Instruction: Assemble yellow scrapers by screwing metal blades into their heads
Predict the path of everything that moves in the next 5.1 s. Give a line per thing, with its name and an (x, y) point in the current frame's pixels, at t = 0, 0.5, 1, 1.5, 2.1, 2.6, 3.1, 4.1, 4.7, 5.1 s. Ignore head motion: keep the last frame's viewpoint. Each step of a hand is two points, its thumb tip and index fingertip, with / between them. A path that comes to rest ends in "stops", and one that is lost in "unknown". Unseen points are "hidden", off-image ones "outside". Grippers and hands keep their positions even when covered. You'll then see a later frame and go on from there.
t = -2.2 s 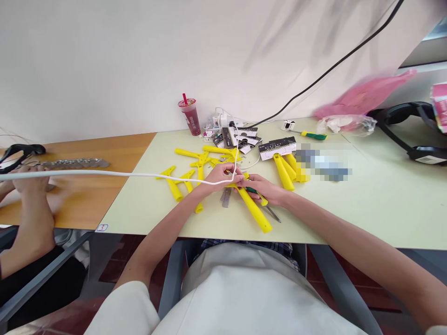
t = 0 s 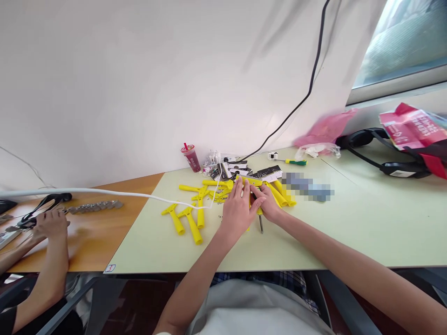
yellow scraper: (250, 186) (247, 190) (245, 190) (233, 196) (207, 195) stops
green and yellow screwdriver: (259, 210) (258, 210) (261, 211) (262, 210) (242, 191) (232, 180) hidden hidden hidden hidden
left hand: (263, 197)/(251, 180) (254, 195)/(253, 183) (249, 194)/(252, 180) (242, 186)/(233, 182) (209, 182)/(206, 178) (205, 186)/(203, 175) (207, 184)/(204, 177) stops
right hand: (245, 185)/(251, 193) (244, 192)/(248, 194) (246, 193)/(246, 192) (245, 191)/(239, 184) (227, 206)/(227, 204) (227, 203)/(226, 202) (229, 202)/(227, 201) (225, 199)/(227, 202) (222, 200)/(222, 202) (222, 200)/(223, 202)

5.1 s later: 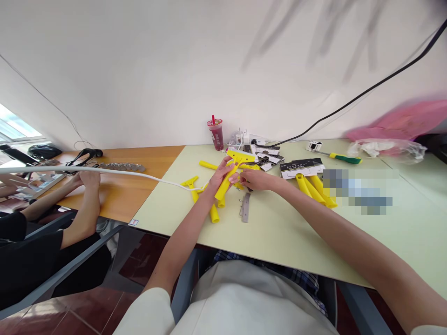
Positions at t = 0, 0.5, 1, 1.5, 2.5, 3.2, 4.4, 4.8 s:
yellow scraper: (228, 176) (226, 172) (232, 178) (235, 183) stops
green and yellow screwdriver: hidden (251, 156) (263, 150) (261, 153) (257, 157) (258, 156) (259, 155) (272, 142)
left hand: (236, 164)/(233, 155) (232, 161)/(228, 154) (242, 168)/(236, 163) (246, 174)/(243, 167) (245, 173)/(242, 167) (247, 174)/(243, 167) (248, 172)/(243, 166) (248, 169)/(243, 166)
right hand: (243, 183)/(244, 186) (246, 175)/(244, 177) (252, 156)/(251, 159) (250, 161)/(251, 163) (250, 164)/(249, 167) (248, 166)/(248, 167) (242, 168)/(255, 164) (247, 144)/(261, 147)

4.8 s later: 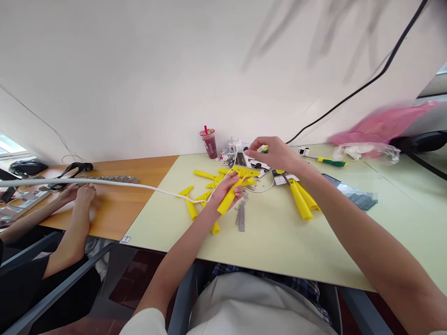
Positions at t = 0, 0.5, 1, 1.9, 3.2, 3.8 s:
yellow scraper: (232, 191) (244, 200) (245, 203) (244, 202) (240, 196) (240, 197)
green and yellow screwdriver: (262, 151) (280, 153) (266, 162) (260, 156) (254, 158) (257, 156)
left hand: (241, 177)/(237, 174) (258, 192)/(255, 187) (260, 193)/(256, 187) (257, 192)/(253, 186) (252, 185)/(245, 179) (252, 184)/(244, 180)
right hand: (239, 153)/(252, 155) (273, 116)/(269, 135) (249, 134)/(260, 149) (241, 148)/(250, 155) (247, 162)/(243, 155) (248, 159)/(251, 156)

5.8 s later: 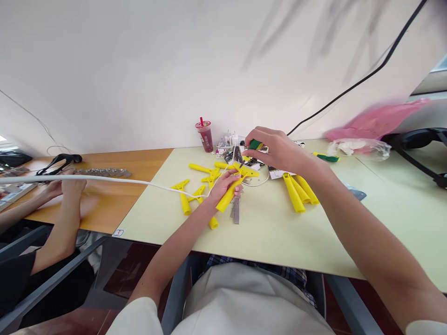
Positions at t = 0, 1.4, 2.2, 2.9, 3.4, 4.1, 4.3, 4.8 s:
yellow scraper: (233, 188) (231, 187) (230, 186) (226, 182) (219, 177) (217, 177) (217, 178) (224, 184)
green and yellow screwdriver: (251, 150) (248, 150) (245, 149) (246, 146) (238, 167) (235, 181) (236, 180) (256, 156)
left hand: (244, 176)/(236, 172) (242, 174)/(234, 170) (240, 173)/(232, 169) (234, 166)/(223, 166) (221, 162)/(214, 162) (219, 161)/(212, 164) (220, 162)/(214, 164) (234, 170)/(228, 169)
right hand: (245, 152)/(247, 149) (242, 154)/(244, 146) (233, 155)/(238, 142) (231, 149)/(241, 138) (228, 173)/(233, 164) (230, 190)/(234, 184) (230, 189)/(233, 183) (245, 164)/(253, 156)

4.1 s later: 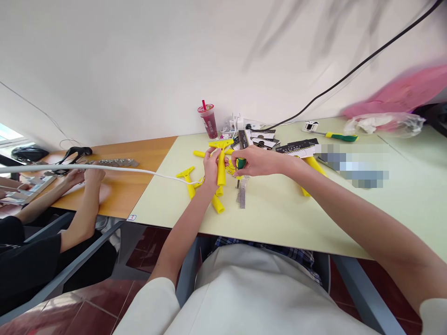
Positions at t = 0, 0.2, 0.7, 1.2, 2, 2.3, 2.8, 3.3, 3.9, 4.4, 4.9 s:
yellow scraper: (221, 163) (222, 163) (229, 170) (235, 172) stops
green and yellow screwdriver: (240, 166) (241, 165) (262, 137) (273, 127) (270, 132) (270, 131) (271, 131) (261, 132) stops
left hand: (224, 146)/(217, 149) (224, 146)/(218, 149) (239, 154)/(233, 154) (248, 159)/(244, 158) (249, 160)/(245, 157) (248, 160)/(244, 157) (248, 159)/(243, 156) (246, 158)/(239, 155) stops
right hand: (235, 174)/(239, 169) (235, 174)/(239, 168) (251, 146)/(259, 137) (263, 135)/(269, 128) (261, 140)/(265, 133) (261, 141)/(265, 134) (260, 138)/(267, 131) (255, 137)/(253, 131) stops

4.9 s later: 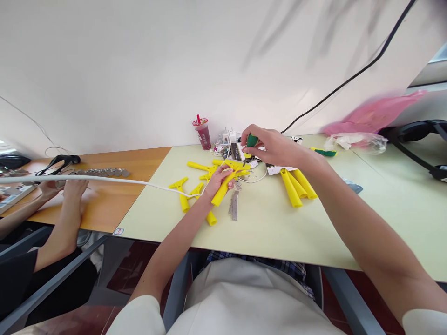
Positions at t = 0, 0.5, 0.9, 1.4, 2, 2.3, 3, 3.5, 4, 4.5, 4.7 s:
green and yellow screwdriver: (251, 145) (251, 145) (251, 146) (248, 146) (250, 148) (250, 146) (250, 149) (253, 150) (254, 150) (253, 155) (252, 155)
left hand: (236, 170)/(229, 168) (236, 169)/(229, 167) (234, 169)/(226, 167) (234, 168)/(226, 167) (233, 169)/(226, 167) (234, 169)/(226, 167) (233, 168)/(226, 166) (234, 169)/(226, 166) (234, 167)/(225, 165) (230, 165)/(220, 163) (229, 164)/(220, 162)
right hand: (243, 153)/(243, 145) (244, 152)/(244, 145) (244, 154)/(245, 145) (244, 155)/(241, 145) (247, 154)/(244, 146) (246, 153)/(245, 146) (244, 156)/(246, 149) (243, 154)/(252, 150) (240, 153)/(254, 148) (246, 162)/(252, 150) (250, 161)/(254, 152)

